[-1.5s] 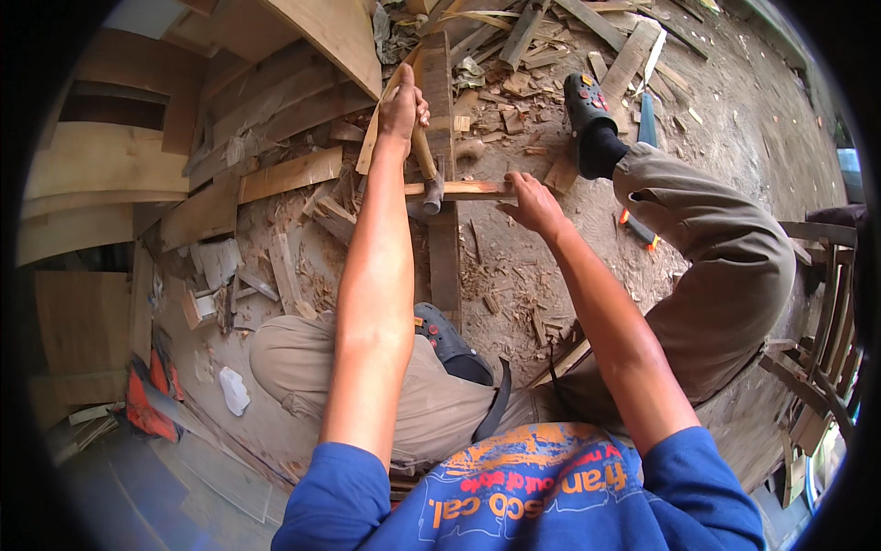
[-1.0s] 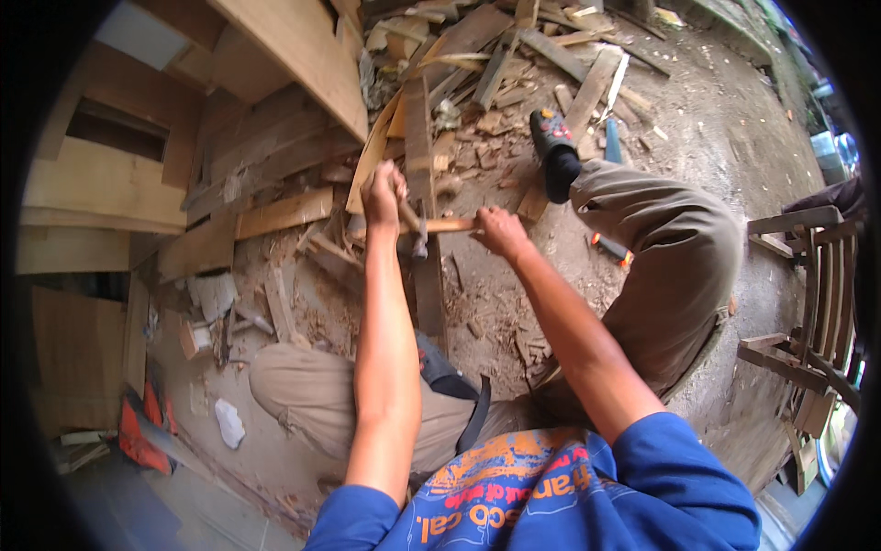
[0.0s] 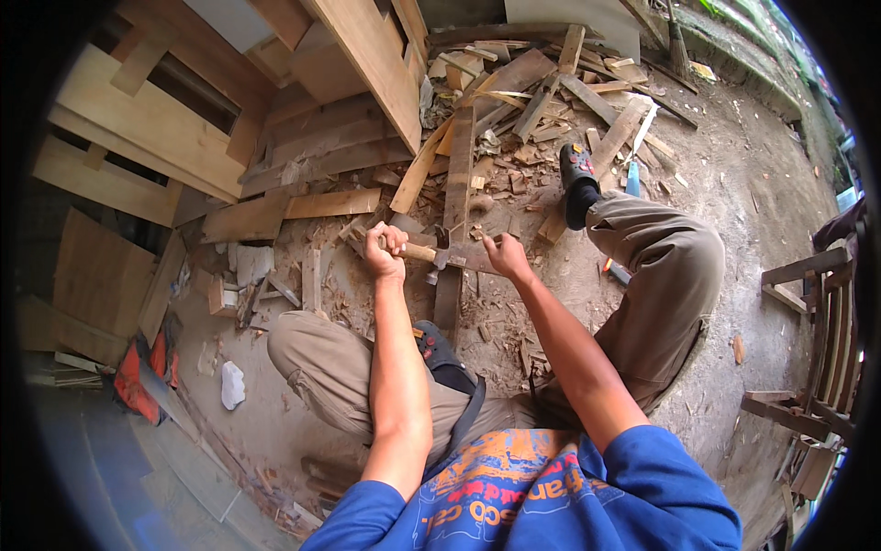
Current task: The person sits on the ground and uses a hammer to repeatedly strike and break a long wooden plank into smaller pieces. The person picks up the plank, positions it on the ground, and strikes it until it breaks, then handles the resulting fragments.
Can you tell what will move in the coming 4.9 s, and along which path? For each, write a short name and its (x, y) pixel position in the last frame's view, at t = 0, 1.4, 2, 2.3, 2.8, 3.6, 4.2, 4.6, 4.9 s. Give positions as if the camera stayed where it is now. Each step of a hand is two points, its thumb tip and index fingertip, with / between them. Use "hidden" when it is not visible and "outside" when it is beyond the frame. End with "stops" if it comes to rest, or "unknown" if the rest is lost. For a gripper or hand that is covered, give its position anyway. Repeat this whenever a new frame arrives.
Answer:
claw hammer with wooden handle: (424, 253) (456, 250) (466, 255) (486, 255) (495, 252) (420, 268) (318, 338) (263, 378) (348, 317)
short reddish-brown plank: (471, 258) (421, 259) stops
thin rusty nail: hidden hidden (478, 196) (488, 199) (481, 206) (230, 366) (341, 504) hidden hidden
left hand: (376, 227)/(384, 247) (428, 205)/(432, 232) (481, 203)/(491, 213) (484, 207)/(495, 216) (493, 222)/(503, 232) (259, 381)/(259, 365) (351, 500)/(346, 496) outside/(356, 549) (346, 517)/(351, 514)
right hand: (483, 241)/(493, 241) (532, 255)/(532, 262) (500, 179)/(481, 187) (511, 189)/(495, 199) (490, 240)/(478, 250) (412, 275)/(413, 272) (328, 330)/(324, 326) (284, 379)/(275, 366) (354, 344)/(346, 328)

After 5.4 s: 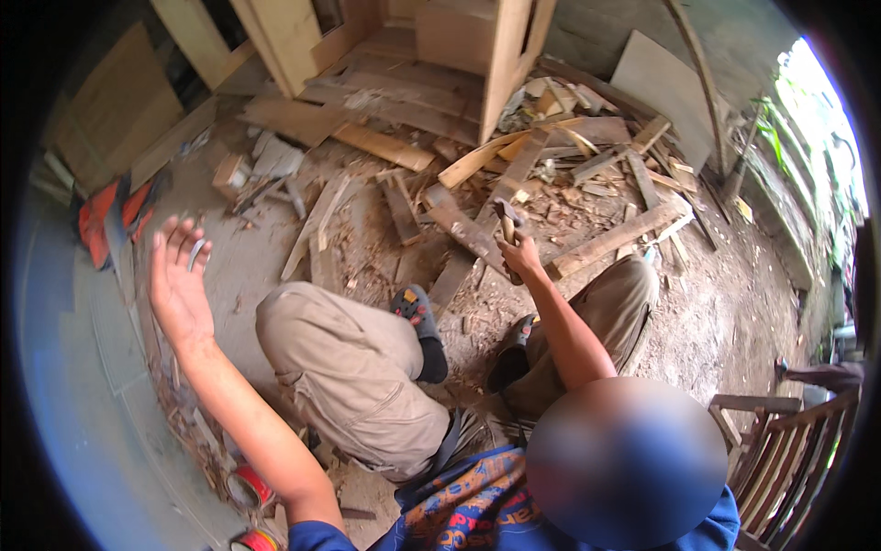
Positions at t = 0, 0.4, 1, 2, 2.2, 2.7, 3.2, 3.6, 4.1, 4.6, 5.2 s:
claw hammer with wooden handle: (509, 231) (548, 278) (540, 287) stops
short reddish-brown plank: (468, 231) (468, 231) (492, 216) (580, 245) stops
long wooden plank: (493, 214) (493, 214) (493, 214) (493, 214) (493, 214) (488, 223) (488, 216) (476, 212) (460, 203) (451, 212) (439, 237)
long blade with wooden handle: hidden hidden hidden (467, 216) (467, 216) (467, 216) (467, 216) (482, 227) (515, 220) (562, 222) (479, 195)
left hand: (158, 242)/(178, 221) (505, 194)/(490, 187) (455, 271)/(444, 265) (475, 277)/(461, 274) (473, 278)/(459, 272) (455, 274)/(433, 258) (467, 286)/(440, 268) (446, 272)/(430, 270) (426, 263)/(403, 253) (449, 249)/(439, 244) (506, 228)/(507, 229)
right hand: (496, 242)/(501, 242) (542, 291)/(548, 287) (481, 282)/(510, 253) (544, 267)/(562, 279) (548, 269)/(575, 273) (531, 261)/(553, 244) (516, 243)/(528, 222) (509, 246)/(522, 236) (553, 237)/(558, 233) (589, 258)/(599, 267) (507, 256)/(518, 257)

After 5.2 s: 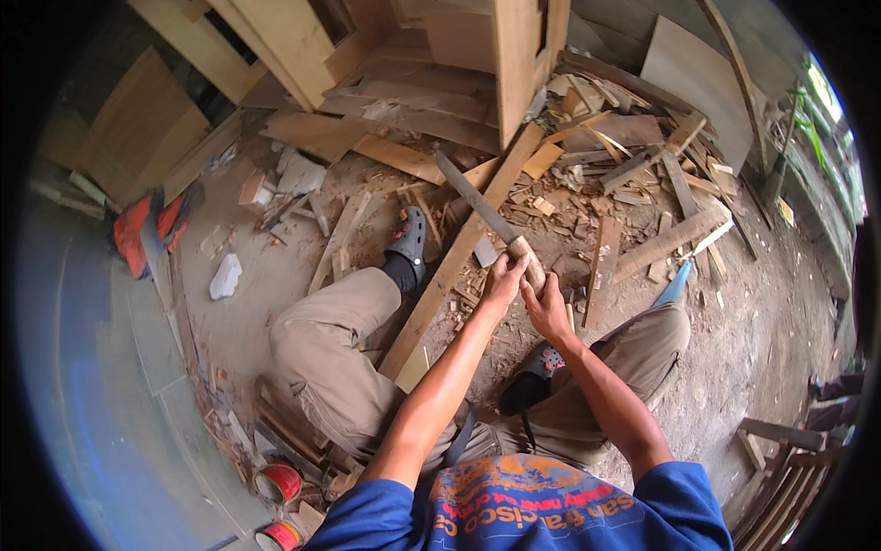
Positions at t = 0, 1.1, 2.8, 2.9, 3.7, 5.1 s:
long wooden plank: (458, 251) (458, 251) (466, 243) (464, 245) (490, 277) (538, 279)
long blade with wooden handle: (493, 220) (314, 376) hidden hidden hidden hidden
dark brown wood block: (427, 223) (427, 223) (427, 223) (427, 223) (427, 223) (447, 222)
left hand: (523, 255)/(526, 254) (333, 379)/(330, 387) (438, 307)/(423, 287) (438, 308)/(423, 289) (460, 362)/(457, 341) (441, 264)/(421, 250)
right hand: (523, 285)/(536, 284) (464, 284)/(468, 279) (547, 338)/(563, 340) (547, 338)/(563, 339) (507, 295)/(532, 293) (506, 310)/(519, 304)

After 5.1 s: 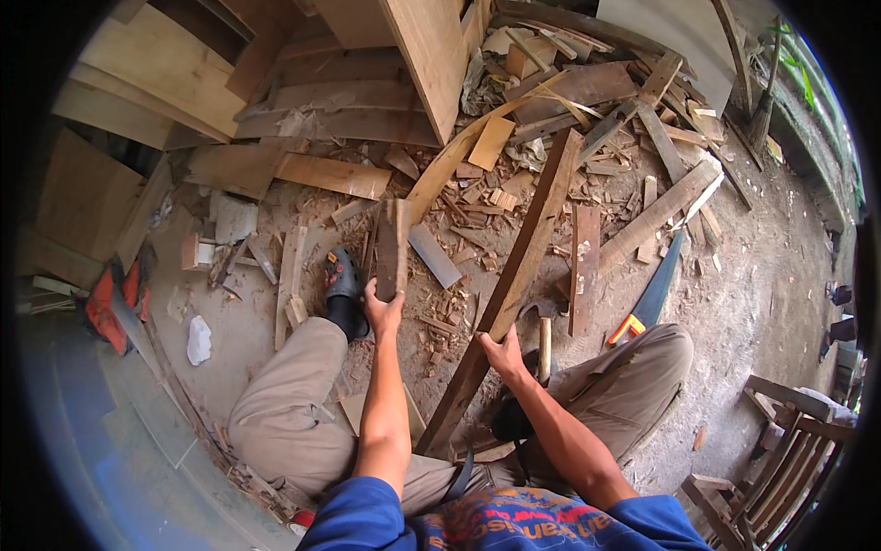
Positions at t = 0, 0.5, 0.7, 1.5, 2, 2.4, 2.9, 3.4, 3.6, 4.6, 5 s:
claw hammer with wooden handle: (545, 340) (545, 340) (545, 340) (545, 340) (545, 340) (545, 340) (544, 331) (547, 325) (541, 321) stops
long wooden plank: (509, 292) (516, 285) (511, 283) (509, 285) (493, 291) (466, 284) (466, 268) (446, 296) (437, 306) (445, 308) (440, 322)
dark brown wood block: (391, 248) (471, 231) stops
flat grey slat: (435, 256) (435, 256) (425, 248) (379, 251) stops
left hand: (398, 291)/(374, 280) (440, 247)/(421, 222) (456, 258)/(412, 248) (416, 257)/(387, 244) (454, 251)/(445, 247) (433, 317)/(431, 323) (459, 337)/(439, 318) (433, 368)/(417, 345) (429, 375)/(413, 355) (442, 357)/(425, 339) (439, 366)/(423, 351)
right hand: (479, 335)/(493, 320) (483, 338)/(500, 322) (480, 337)/(498, 323) (476, 337)/(494, 323) (464, 330)/(488, 318) (447, 321)/(470, 314) (541, 343)/(551, 339) (532, 332)/(547, 326) (528, 328)/(544, 323) (528, 329)/(537, 333) (525, 332)/(532, 329)

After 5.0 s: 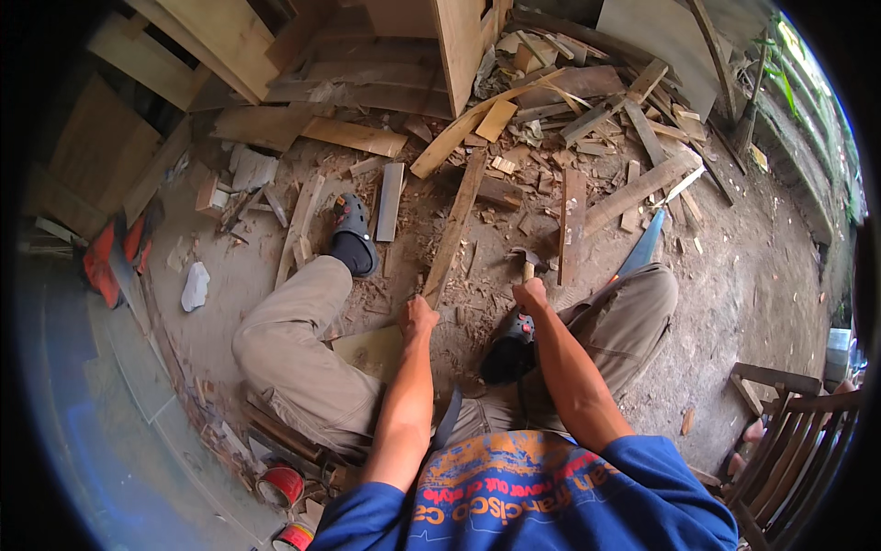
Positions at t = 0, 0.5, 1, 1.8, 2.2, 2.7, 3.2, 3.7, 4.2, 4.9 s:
claw hammer with wooden handle: (529, 273) (496, 244) (469, 204) (456, 191) (436, 145) (438, 152) (451, 181) (519, 261) (527, 270) (530, 272)
long wooden plank: (439, 273) (450, 261) (451, 270) (456, 264) (455, 262) (454, 266) (456, 266) (467, 252) (456, 252) (443, 264)
left hand: (434, 312)/(420, 299) (454, 285)/(430, 277) (458, 286)/(435, 279) (461, 285)/(437, 276) (460, 284)/(438, 274) (460, 286)/(438, 275) (463, 285)/(439, 273) (465, 286)/(442, 274) (466, 282)/(442, 277) (449, 293)/(419, 282)
right hand: (517, 288)/(524, 288) (493, 266)/(498, 272) (469, 227)/(479, 232) (462, 209)/(478, 207) (454, 167)/(470, 198) (461, 174)/(479, 202) (462, 205)/(480, 229) (518, 270)/(525, 305) (522, 277)/(529, 304) (522, 278)/(530, 306)

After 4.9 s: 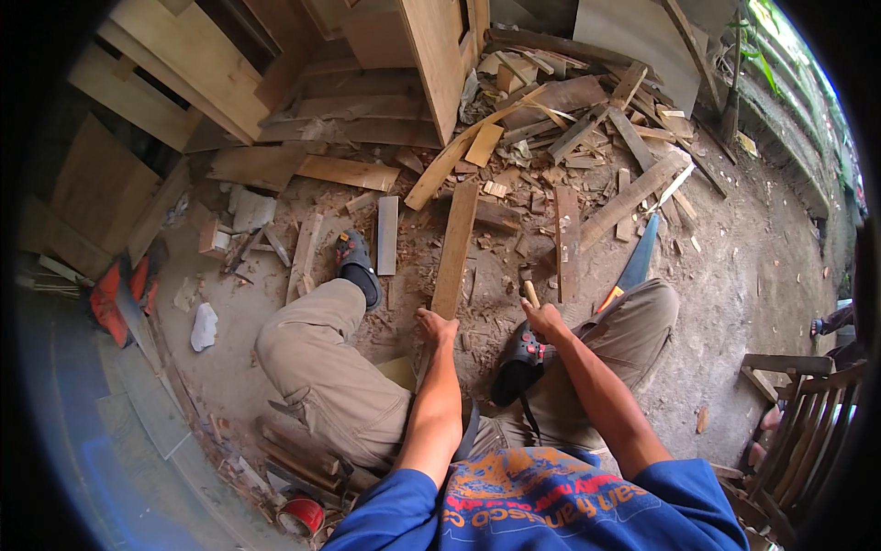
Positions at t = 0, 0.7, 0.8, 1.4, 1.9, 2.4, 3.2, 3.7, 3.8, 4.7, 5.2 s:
claw hammer with wooden handle: (530, 293) (531, 296) (532, 297) (528, 297) (529, 295) (519, 289) (505, 252) (477, 260) (494, 287) (494, 261) (511, 284)
long wooden plank: (446, 292) (454, 294) (456, 294) (451, 294) (465, 291) stops
left hand: (454, 319)/(424, 311) (465, 324)/(424, 311) (466, 325)/(425, 311) (464, 324)/(424, 308) (468, 322)/(441, 312) (464, 300)/(446, 297) stops
right hand: (524, 299)/(534, 326) (523, 302)/(537, 327) (523, 302)/(537, 327) (521, 302)/(535, 328) (521, 301)/(534, 326) (515, 296)/(530, 321) (507, 267)/(524, 291) (480, 279)/(498, 287) (500, 298)/(522, 311) (497, 274)/(511, 298) (511, 293)/(526, 322)

